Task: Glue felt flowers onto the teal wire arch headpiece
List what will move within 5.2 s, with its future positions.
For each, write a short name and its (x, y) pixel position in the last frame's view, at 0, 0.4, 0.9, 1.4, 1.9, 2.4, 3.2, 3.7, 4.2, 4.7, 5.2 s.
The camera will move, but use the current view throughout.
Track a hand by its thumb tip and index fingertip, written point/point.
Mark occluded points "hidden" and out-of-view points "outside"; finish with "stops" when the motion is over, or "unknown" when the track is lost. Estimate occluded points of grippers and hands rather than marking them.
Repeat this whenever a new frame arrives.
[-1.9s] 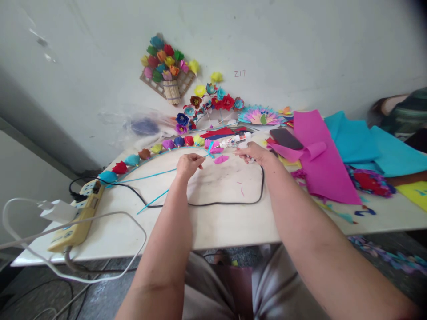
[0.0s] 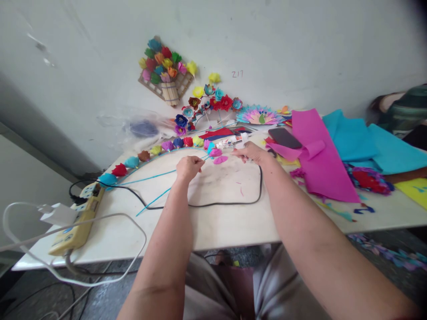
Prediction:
pink flower on teal stem: (215, 153) (214, 151) (217, 151) (217, 151) (218, 155) (223, 155) (222, 152) (210, 152) (197, 155) (203, 157) (217, 146)
left hand: (203, 162)/(202, 165) (203, 161)/(202, 166) (206, 162)/(205, 166) (205, 161)/(204, 165) (206, 164)/(204, 164) (212, 158)/(206, 157) (210, 157)/(209, 155) (197, 154)/(198, 151) (189, 157)/(193, 157) (194, 155)/(197, 152) (201, 152)/(204, 145)
right hand: (231, 154)/(238, 155) (234, 147)/(239, 149) (233, 148)/(234, 148) (238, 152)/(238, 150) (240, 151)/(240, 147) (239, 148)/(241, 145) (240, 149)/(241, 145) (239, 150)/(240, 147) stops

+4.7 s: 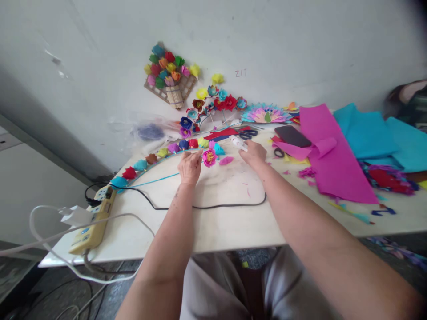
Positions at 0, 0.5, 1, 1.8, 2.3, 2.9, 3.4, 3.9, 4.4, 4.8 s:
pink flower on teal stem: (209, 158) (222, 148) (226, 153) (220, 156) (218, 153) (214, 152) stops
white hot glue gun: (240, 144) (240, 143) (244, 140) (244, 135) (238, 142) (236, 145) (233, 147) stops
left hand: (199, 157)/(203, 154) (207, 154)/(209, 146) (215, 161)/(213, 161) (210, 165)/(210, 169) (209, 163)/(208, 167) (206, 162)/(205, 165) stops
right hand: (242, 150)/(243, 146) (243, 149)/(243, 146) (244, 147)/(246, 144) (238, 146)/(241, 147) (234, 154)/(239, 154) (233, 157)/(238, 156) (231, 159)/(234, 157) (229, 158)/(231, 155) stops

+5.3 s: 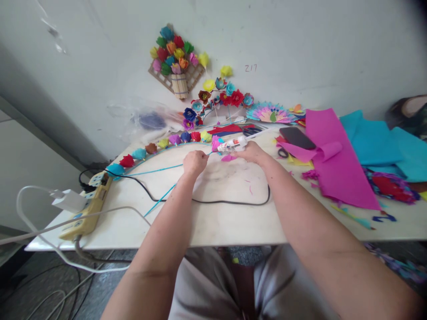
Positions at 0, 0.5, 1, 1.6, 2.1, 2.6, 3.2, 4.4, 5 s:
white hot glue gun: (236, 143) (237, 142) (238, 142) (236, 142) (241, 140) (248, 146) (260, 154) stops
pink petal: (229, 158) (229, 158) (229, 158) (229, 158) (229, 158) (229, 158) (229, 158) (227, 146) (231, 140)
right hand: (232, 154)/(233, 150) (234, 153)/(235, 149) (234, 152)/(235, 147) (233, 153)/(234, 149) (239, 151)/(240, 147) (251, 149)/(251, 146) (236, 150)/(236, 147) (229, 144)/(229, 145) (233, 139)/(234, 138)

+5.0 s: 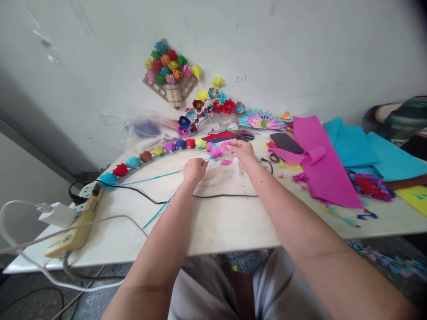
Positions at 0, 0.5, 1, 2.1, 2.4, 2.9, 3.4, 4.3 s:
pink petal: (225, 147) (219, 152) stops
right hand: (227, 146)/(228, 145) (220, 151)/(219, 150) (220, 151)/(220, 152) (223, 151)/(223, 152) (222, 151)/(223, 149) (230, 145)/(229, 142) (220, 153)/(219, 153) (220, 154)/(215, 152)

